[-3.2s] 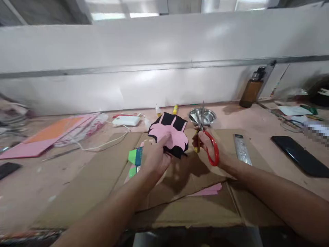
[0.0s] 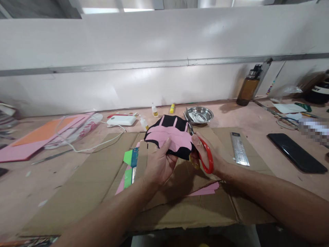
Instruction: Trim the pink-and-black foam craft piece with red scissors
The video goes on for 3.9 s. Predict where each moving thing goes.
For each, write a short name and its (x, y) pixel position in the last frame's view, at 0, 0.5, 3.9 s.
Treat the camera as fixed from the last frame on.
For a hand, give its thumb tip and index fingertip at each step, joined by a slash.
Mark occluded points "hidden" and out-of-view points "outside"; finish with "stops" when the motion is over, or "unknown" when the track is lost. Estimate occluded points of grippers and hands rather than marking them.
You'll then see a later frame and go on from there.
right hand: (191, 137)/(191, 149) (193, 135)/(193, 148) (186, 145)/(188, 129)

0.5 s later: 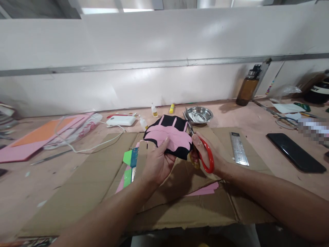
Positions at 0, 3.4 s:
right hand: (192, 135)/(192, 148) (186, 145)/(187, 129)

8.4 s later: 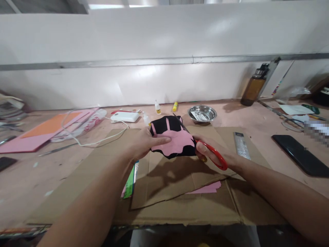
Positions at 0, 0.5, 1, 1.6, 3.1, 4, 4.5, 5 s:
pink-and-black foam cupcake cutout: (173, 137) (176, 136) (177, 135) (177, 135) (182, 138) (176, 150) (172, 147) (171, 146)
red-handled scissors: (198, 140) (201, 139) (202, 139) (202, 138) (205, 134) (196, 142) (195, 146) (194, 148)
left hand: (176, 141)/(171, 136) (177, 140)/(174, 134) (179, 142)/(176, 134) (178, 141)/(176, 133) (181, 145)/(179, 138) (177, 139)/(176, 143) (174, 136)/(170, 138) (174, 134)/(170, 135)
right hand: (192, 147)/(191, 154) (194, 143)/(200, 156) (198, 140)/(201, 156) (197, 139)/(200, 153) (194, 140)/(193, 130) (188, 153)/(188, 149) (190, 153)/(185, 150) (187, 156)/(184, 154)

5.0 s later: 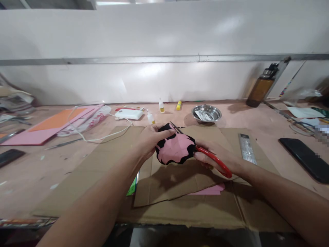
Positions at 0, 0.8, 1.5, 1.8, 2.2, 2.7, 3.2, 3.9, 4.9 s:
pink-and-black foam cupcake cutout: (175, 145) (185, 156) (176, 149) (177, 147) stops
red-handled scissors: (198, 148) (205, 140) (203, 139) (200, 148) (201, 151) (202, 151) stops
left hand: (178, 133)/(174, 134) (188, 142)/(183, 144) (178, 137)/(172, 139) (179, 136)/(174, 138) (179, 136)/(174, 137) (181, 135)/(175, 137) (180, 134)/(175, 137) stops
right hand: (192, 157)/(188, 154) (194, 149)/(191, 137) (198, 145)/(195, 152) (194, 158)/(187, 152) (194, 159)/(188, 153) (193, 160)/(185, 153) (193, 158)/(184, 154) (196, 158)/(192, 159) (196, 158)/(189, 159)

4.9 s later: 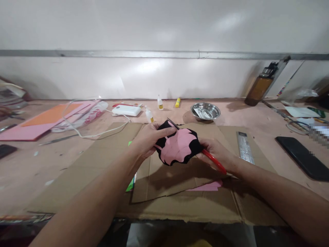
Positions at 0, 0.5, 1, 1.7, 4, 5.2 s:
pink-and-black foam cupcake cutout: (177, 144) (177, 144) (177, 144) (177, 145) (184, 151) (188, 149)
red-handled scissors: (203, 149) (203, 149) (202, 148) (203, 150) (209, 134) (208, 133)
left hand: (179, 129)/(174, 132) (179, 131)/(175, 132) (180, 131)/(175, 133) (179, 132)/(176, 133) (187, 134)/(183, 135) (189, 143)/(187, 143)
right hand: (195, 155)/(188, 156) (195, 155)/(189, 157) (193, 157)/(191, 156) (194, 155)/(191, 157) (194, 144)/(192, 134) unknown

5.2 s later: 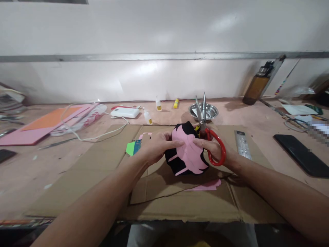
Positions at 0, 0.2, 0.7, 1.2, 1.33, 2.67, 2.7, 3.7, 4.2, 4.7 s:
pink-and-black foam cupcake cutout: (186, 149) (185, 144) (188, 134) (189, 133) (188, 135) (158, 112) stops
red-handled scissors: (205, 133) (205, 133) (213, 129) (212, 131) (211, 131) (196, 142) stops
left hand: (187, 143)/(185, 143) (185, 140)/(184, 139) (178, 129)/(181, 130) (187, 137)/(186, 134) (189, 138)/(186, 133) (162, 116)/(158, 110) (162, 116)/(157, 110) (164, 117)/(160, 109) stops

